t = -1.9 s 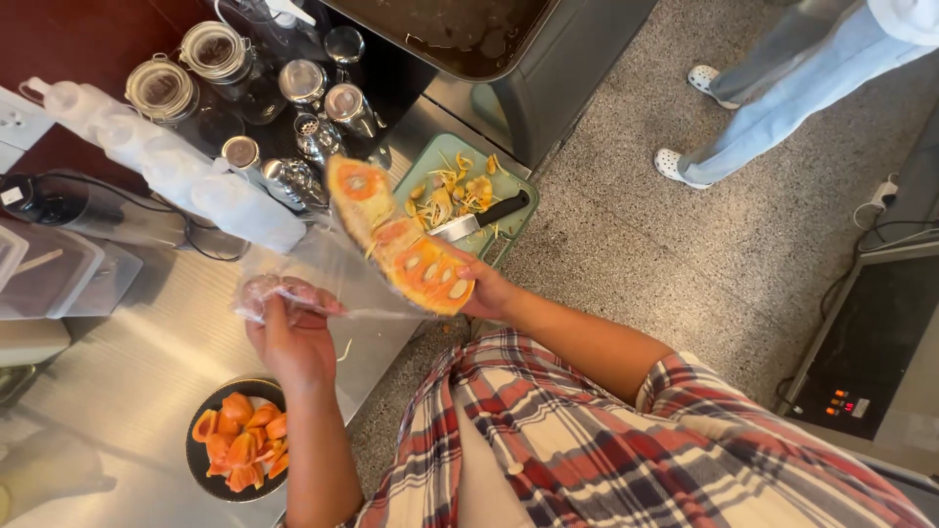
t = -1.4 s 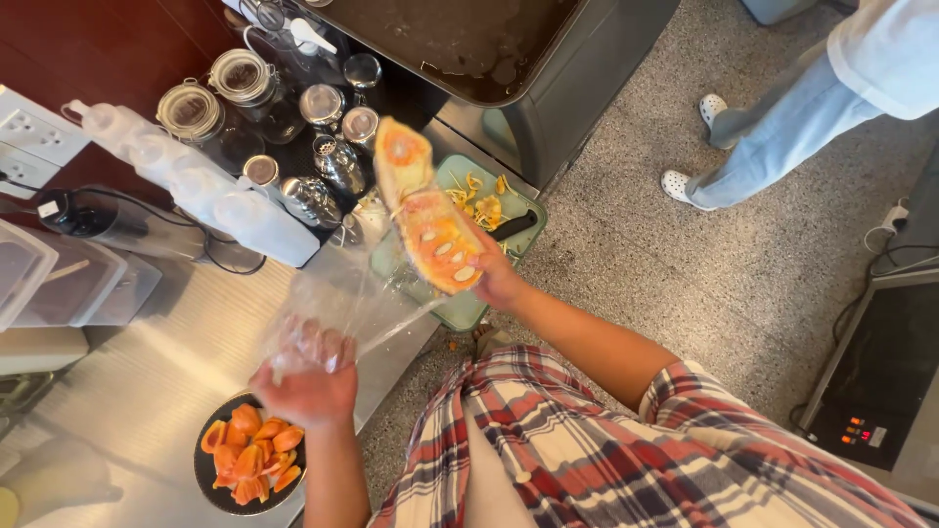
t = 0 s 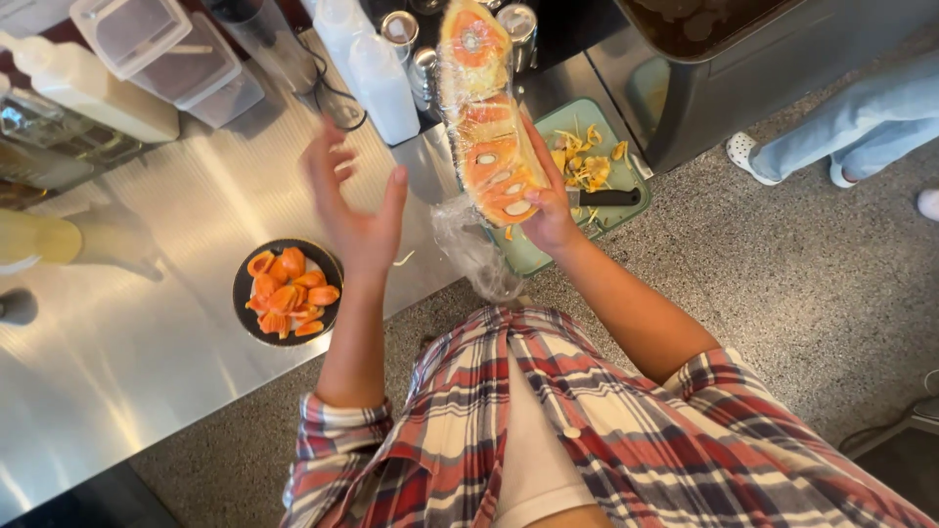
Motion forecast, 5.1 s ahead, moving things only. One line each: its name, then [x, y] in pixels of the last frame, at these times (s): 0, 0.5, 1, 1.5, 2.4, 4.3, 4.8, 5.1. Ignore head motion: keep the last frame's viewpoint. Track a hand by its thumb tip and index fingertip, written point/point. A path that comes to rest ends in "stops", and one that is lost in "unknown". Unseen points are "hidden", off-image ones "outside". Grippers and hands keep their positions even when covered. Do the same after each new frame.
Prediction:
jackfruit wedge: [484, 117] [377, 154] [335, 199] [349, 214] [339, 237] [382, 226] [377, 226] [352, 238]
clear plastic wrap: [472, 242] [441, 226] [463, 210] [462, 160] [501, 157] [541, 153] [537, 155] [533, 156]
left hand: [407, 172]/[355, 134] [387, 165]/[411, 146] [321, 207]/[353, 180] [324, 223]/[360, 199] [320, 246]/[366, 204] [461, 222]/[425, 188] [439, 241]/[417, 201] [446, 268]/[416, 212]
right hand: [529, 191]/[515, 115] [467, 169]/[468, 141] [493, 135]/[504, 161] [509, 82]/[512, 116] [572, 61]/[571, 94] [613, 116]/[599, 131] unknown

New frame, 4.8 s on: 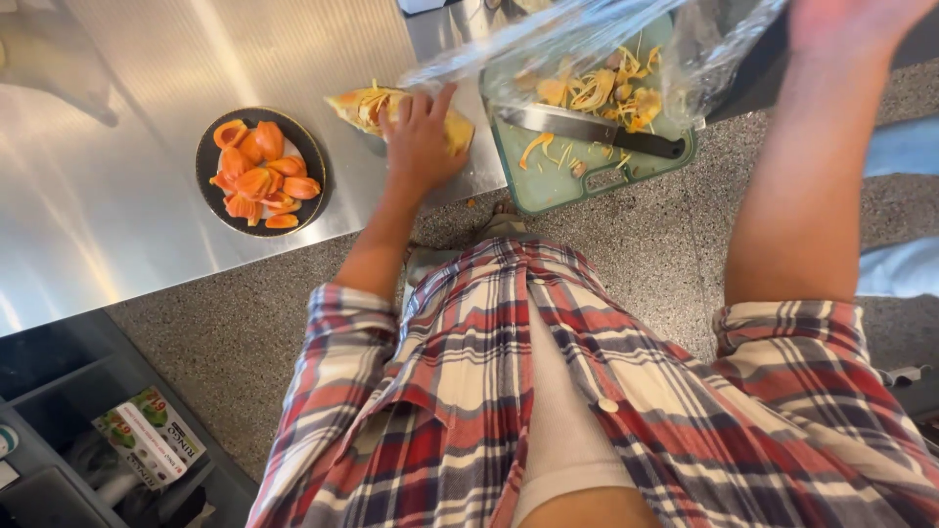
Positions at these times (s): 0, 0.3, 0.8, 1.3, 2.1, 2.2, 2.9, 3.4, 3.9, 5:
jackfruit wedge: [399, 117] [370, 129] [397, 134] [397, 134] [397, 134] [397, 134] [369, 140] [367, 164] [409, 165] [442, 155]
clear plastic wrap: [633, 59] [640, 59] [656, 58] [631, 66] [656, 67] [639, 60] [591, 94] stops
left hand: [459, 146]/[440, 91] [463, 181]/[441, 105] [544, 135]/[526, 38] [595, 45]/outside [462, 92]/[447, 44] [389, 81]/[372, 50] [365, 115]/[323, 79] [411, 132]/[371, 76] [444, 204]/[418, 136] [409, 167]/[392, 75]

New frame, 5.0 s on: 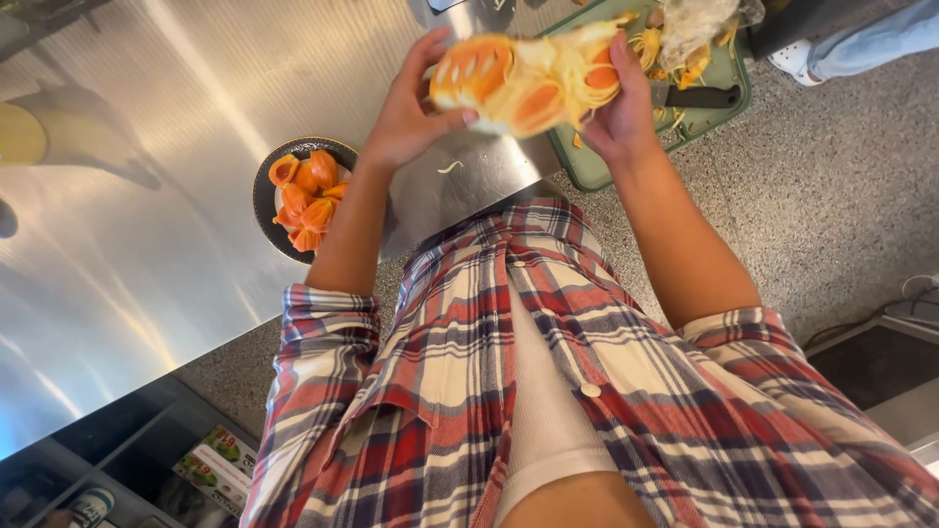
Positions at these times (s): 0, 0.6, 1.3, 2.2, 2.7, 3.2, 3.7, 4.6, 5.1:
jackfruit wedge: [528, 81] [548, 75] [495, 97] [482, 103] [493, 110] [490, 109] [476, 95] [486, 89] [491, 90]
left hand: [472, 123]/[443, 34] [526, 127]/[523, 39] [508, 133]/[494, 79] [509, 147]/[503, 96] [511, 148]/[504, 96] [513, 153]/[507, 95] [495, 136]/[480, 83] [514, 112]/[509, 67] [515, 116]/[520, 75]
right hand: [622, 38]/[581, 32] [602, 45]/[576, 24] [526, 107]/[539, 59] [529, 115]/[523, 88] [536, 117]/[530, 90] [535, 120]/[525, 92] [555, 61]/[539, 41] [522, 118]/[521, 69] [534, 89]/[528, 68]

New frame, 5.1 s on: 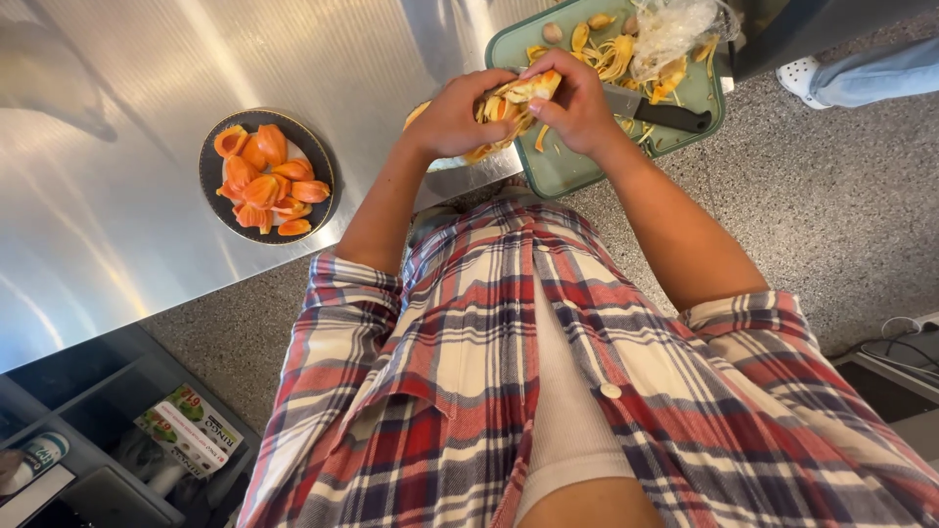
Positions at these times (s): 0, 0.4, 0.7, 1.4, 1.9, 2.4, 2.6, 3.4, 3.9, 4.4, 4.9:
jackfruit wedge: [487, 111] [490, 103] [485, 98] [503, 97] [490, 112] [480, 124] [477, 124] [479, 125] [477, 113] [477, 123] [465, 124]
left hand: [510, 130]/[519, 86] [502, 108]/[498, 59] [523, 119]/[516, 83] [509, 128]/[498, 81] [505, 137]/[500, 85] [493, 117]/[489, 101] [490, 131]/[486, 101] [506, 116]/[479, 93] [523, 103]/[496, 87] [506, 99]/[473, 119] [505, 122]/[492, 88]
right hand: [532, 104]/[528, 80] [537, 83]/[544, 74] [544, 65]/[549, 73] [555, 58]/[545, 66] [527, 72]/[540, 71] [520, 82]/[518, 92] [535, 73]/[526, 81] [534, 91]/[527, 82] [535, 101]/[534, 84] [523, 110]/[521, 88] [517, 116]/[515, 97]

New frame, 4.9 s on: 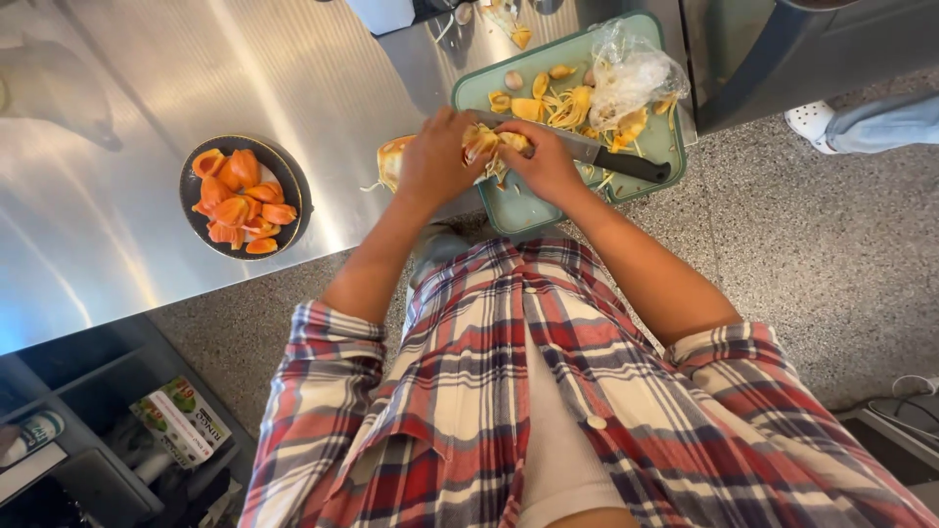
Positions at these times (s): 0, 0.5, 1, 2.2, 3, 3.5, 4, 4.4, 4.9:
jackfruit wedge: [452, 154] [445, 148] [453, 143] [417, 143] [365, 171] stops
black-handled knife: [582, 150] [582, 150] [582, 150] [582, 150] [565, 157] [569, 167] [550, 148] [525, 171] [511, 174]
orange jackfruit pod: hidden hidden [474, 139] [433, 147] [490, 167] [488, 176] [489, 163] stops
left hand: [487, 155]/[475, 124] [486, 158]/[488, 132] [472, 152]/[474, 122] [419, 132]/[442, 137] [496, 178]/[491, 157] [491, 181]/[477, 163] [490, 167]/[481, 155] [488, 173]/[475, 161] [490, 166]/[476, 170]
right hand: [501, 149]/[500, 131] [503, 148]/[503, 124] [507, 138]/[506, 117] [488, 110]/[484, 82] [600, 181]/[602, 154] [611, 182]/[612, 157] [587, 190]/[594, 179] [560, 202]/[566, 195] [549, 209]/[556, 199]

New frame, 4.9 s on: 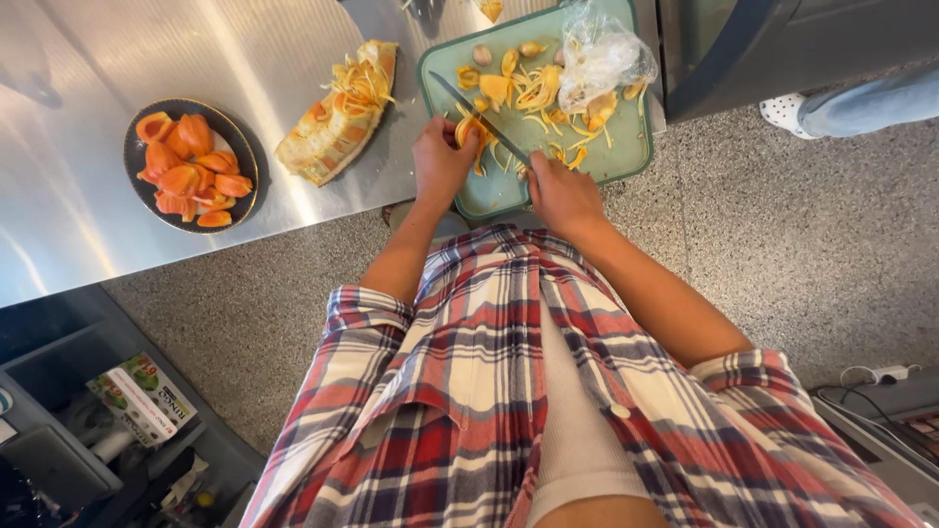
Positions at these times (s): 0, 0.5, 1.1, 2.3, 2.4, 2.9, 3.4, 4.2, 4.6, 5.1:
orange jackfruit pod: [468, 132] [466, 134] [476, 138] [495, 125] [495, 125] [492, 133] [488, 122] [496, 120] [490, 125] [492, 130]
left hand: [474, 130]/[459, 134] [473, 135]/[457, 135] [482, 148]/[472, 124] [496, 134]/[518, 98] [498, 134]/[517, 102] [504, 138]/[519, 115] [499, 125]/[517, 108] [506, 127]/[524, 123] [502, 127]/[514, 137] [498, 118]/[512, 135]
right hand: [531, 177]/[539, 166] [526, 179]/[531, 167] [548, 189]/[549, 174] [510, 138]/[513, 116] [512, 140]/[517, 116] [512, 147]/[518, 121] [508, 139]/[503, 108] [510, 140]/[498, 99] [511, 132]/[499, 108] [513, 141]/[495, 111]

